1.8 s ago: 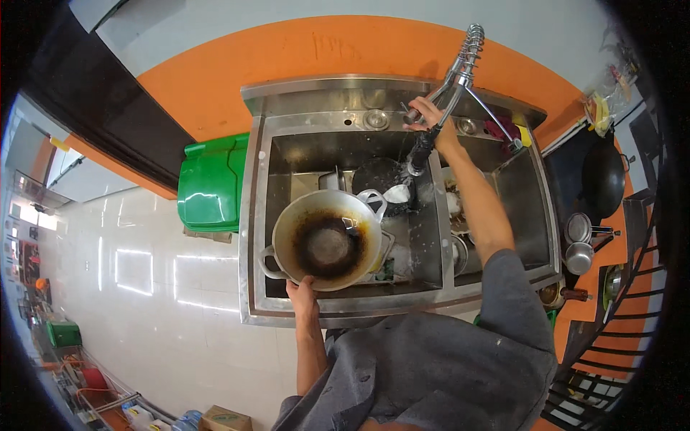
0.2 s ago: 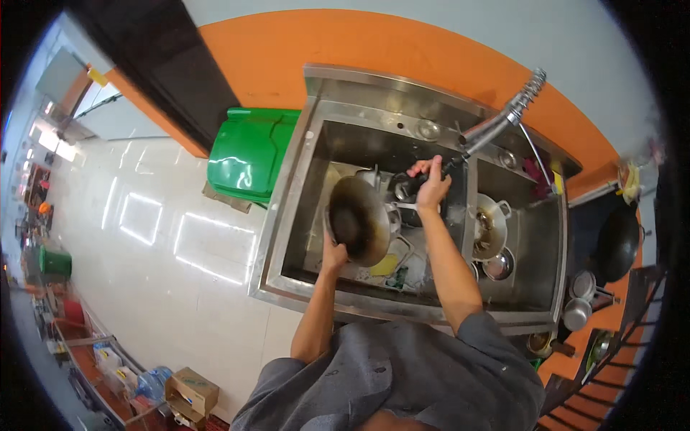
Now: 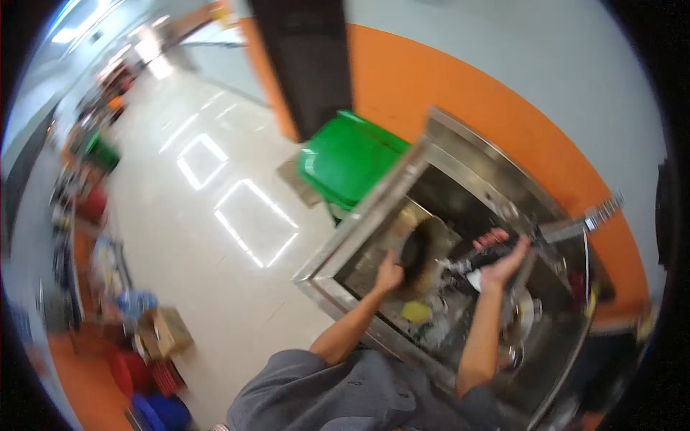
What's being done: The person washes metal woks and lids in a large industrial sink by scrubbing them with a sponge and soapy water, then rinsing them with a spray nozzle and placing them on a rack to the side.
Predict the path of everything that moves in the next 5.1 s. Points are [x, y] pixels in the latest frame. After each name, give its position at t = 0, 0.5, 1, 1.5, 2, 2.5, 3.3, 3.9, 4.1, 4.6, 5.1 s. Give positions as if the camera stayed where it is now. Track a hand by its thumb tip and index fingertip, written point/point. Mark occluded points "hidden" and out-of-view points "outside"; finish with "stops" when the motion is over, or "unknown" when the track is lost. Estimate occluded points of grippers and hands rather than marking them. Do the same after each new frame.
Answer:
scorched aluminium wok: [418, 256] [423, 258] [432, 275] [440, 267] [426, 270] [441, 260] [445, 274] [487, 278] [578, 344] hidden [613, 375]
black spray nozzle on spring hose: [482, 259] [461, 272] [480, 271] [492, 277] [489, 274] [537, 262] stops
left hand: [399, 264]/[394, 247] [429, 263]/[434, 267] [426, 278]/[412, 277] [413, 280]/[412, 278] [398, 282]/[396, 273] [404, 282]/[397, 250] [393, 278]/[409, 259] [421, 293]/[426, 277] [440, 307]/[452, 290] [466, 366]/[473, 357] [423, 371]/[415, 359]
right hand: [527, 233]/[503, 234] [519, 237]/[492, 249] [525, 242]/[501, 252] [528, 255]/[507, 266] [527, 253]/[508, 260] [443, 283]/[437, 281] [474, 285]/[467, 280] [533, 301]/[529, 292] [590, 365]/[589, 357] unknown

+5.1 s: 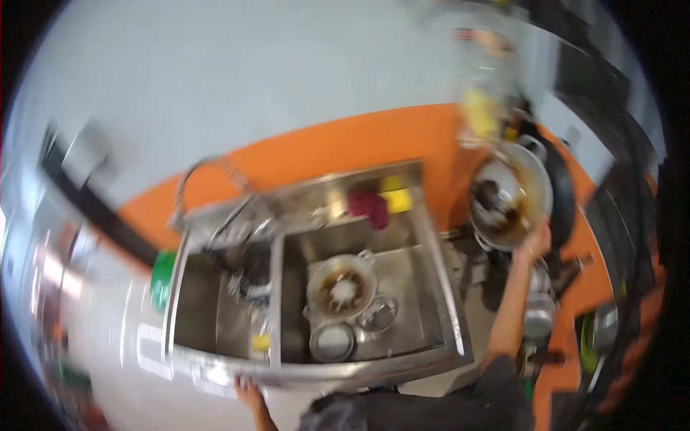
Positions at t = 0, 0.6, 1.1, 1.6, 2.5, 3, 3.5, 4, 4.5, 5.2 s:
scorched aluminium wok: [509, 198] [317, 304] [247, 322] [231, 308] [215, 317] [230, 288] [220, 287] [268, 294] [436, 230] [534, 176]
black spray nozzle on spring hose: [228, 253] [228, 253] [216, 266] [212, 272] [202, 274] [198, 269] [209, 260] [224, 257] stops
left hand: [250, 376]/[241, 370] [234, 276]/[212, 273] [222, 255]/[220, 253] [212, 257]/[216, 258] [211, 268]/[208, 263] [211, 263]/[213, 268] [223, 264]/[216, 255] [253, 298]/[260, 295] [324, 292]/[330, 291] [301, 328]/[302, 329]
right hand: [543, 213]/[539, 209] [385, 288]/[370, 284] [302, 299]/[292, 298] [252, 279]/[254, 283] [247, 295]/[251, 300] [269, 279]/[269, 278] [273, 281]/[273, 277] [323, 290]/[315, 284] [493, 249]/[482, 240] [559, 187]/[550, 188]

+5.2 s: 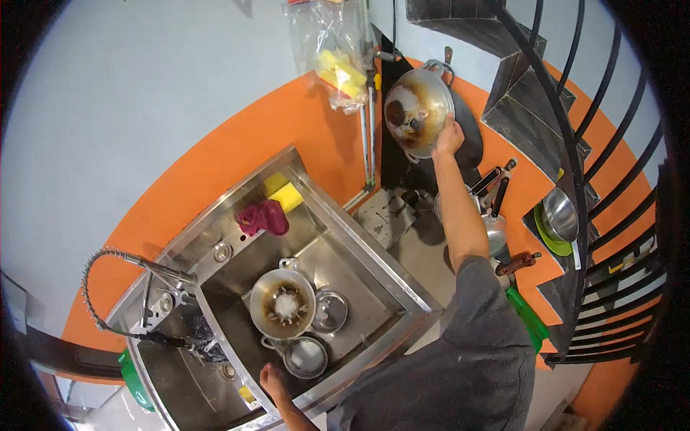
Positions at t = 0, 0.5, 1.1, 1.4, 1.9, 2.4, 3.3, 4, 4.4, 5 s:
scorched aluminium wok: [419, 113] [435, 112] [439, 108] stops
two-handled metal wok: [282, 304] [282, 304] [278, 310] [290, 283] [265, 319] [224, 391] [193, 397] [201, 375] stops
black spray nozzle on spring hose: [167, 339] [167, 339] [167, 339] [167, 339] [167, 339] [167, 339] [167, 339] [160, 356] [170, 380] [176, 384]
left hand: [270, 362]/[272, 362] [274, 364]/[276, 363] [245, 414]/[246, 408] outside outside [196, 395]/[212, 384] [205, 409]/[202, 401] [213, 390]/[212, 384] [212, 388]/[216, 386] [208, 383]/[211, 379]
right hand: [451, 111]/[441, 116] [455, 117]/[454, 128] [296, 317]/[303, 315] [306, 292]/[302, 297] [284, 315]/[291, 312] [271, 388]/[275, 393] [169, 330]/[173, 317] [136, 330]/[139, 340] [146, 357]/[152, 363] [150, 361]/[160, 367]

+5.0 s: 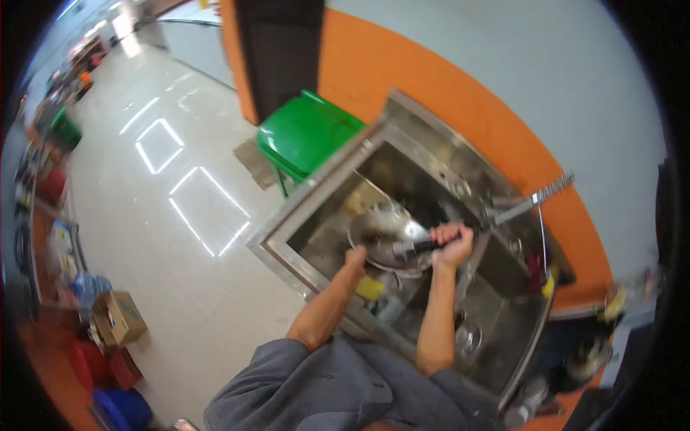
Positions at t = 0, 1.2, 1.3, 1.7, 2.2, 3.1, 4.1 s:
two-handled metal wok: [388, 239] [403, 246] [395, 243] [388, 239] [378, 241] [379, 247] [386, 242]
black spray nozzle on spring hose: [422, 247] [433, 237] [420, 239] [432, 252] [427, 258] [460, 221] [446, 222]
left hand: [364, 243]/[368, 246] [388, 253]/[378, 235] [388, 250]/[378, 232] [382, 251]/[384, 252] [385, 242]/[389, 238] [368, 254]/[382, 257] [362, 257]/[358, 241]
right hand: [464, 221]/[457, 235] [464, 204]/[450, 213] [458, 204]/[444, 215] [461, 210]/[452, 230] [475, 229]/[462, 246] [488, 199]/[465, 210] [488, 213]/[461, 222]

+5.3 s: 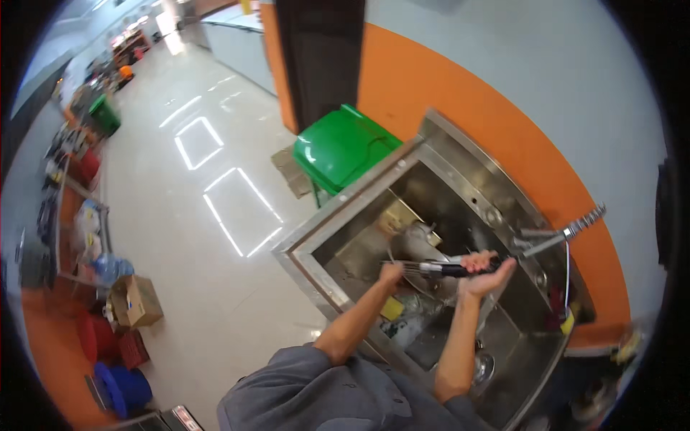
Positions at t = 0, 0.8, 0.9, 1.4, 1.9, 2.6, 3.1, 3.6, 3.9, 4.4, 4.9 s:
two-handled metal wok: [420, 262] [410, 267] [412, 265] [405, 256] [398, 269] [396, 271] [397, 264] [418, 259] [419, 259] [413, 262] [413, 254]
black spray nozzle on spring hose: [450, 269] [471, 244] [496, 239] [453, 266] [448, 270] [484, 274] [456, 256] [455, 259] [449, 260] [458, 275] [464, 285]
left hand: [411, 263]/[411, 265] [390, 264]/[391, 243] [390, 264]/[394, 242] [409, 267]/[430, 250] [409, 273]/[425, 263] [403, 273]/[421, 265] [415, 269]/[430, 263] [407, 250]/[407, 232] [386, 258]/[380, 246] [386, 266]/[384, 257] [389, 270]/[386, 267]
right hand: [523, 264]/[493, 271] [522, 228]/[500, 233] [536, 226]/[515, 231] [514, 234]/[498, 239] [507, 230]/[490, 237] [510, 237]/[496, 247] [496, 218]/[485, 223] [501, 226]/[488, 238] [495, 222]/[481, 235] [502, 239]/[485, 252] [510, 250]/[493, 264]

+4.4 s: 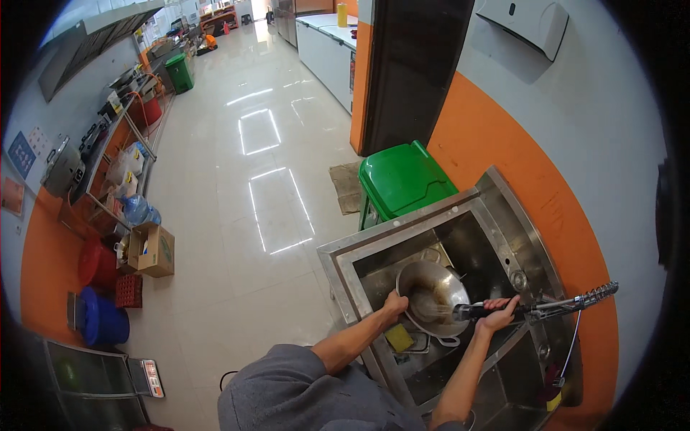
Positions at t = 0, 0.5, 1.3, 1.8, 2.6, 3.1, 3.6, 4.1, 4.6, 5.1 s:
two-handled metal wok: [432, 298] [434, 291] [432, 288] [470, 267] [445, 267] [436, 259] [443, 257] [463, 298] [514, 361] hidden
black spray nozzle on spring hose: [479, 311] [481, 321] [516, 322] stops
left hand: [407, 296]/[407, 287] [408, 300]/[405, 297] [400, 288]/[400, 280] [423, 272]/[429, 250] [395, 275]/[407, 249] [388, 257]/[388, 243] [396, 255]/[397, 257] [420, 293]/[422, 283] [479, 419]/[473, 390] unknown
right hand: [521, 293]/[503, 302] [525, 305]/[507, 314] [484, 339]/[500, 347] [434, 300]/[431, 298] [486, 315]/[483, 313] [506, 316]/[503, 311] [453, 339]/[453, 336] [422, 336]/[455, 317] [457, 399]/[472, 389] unknown

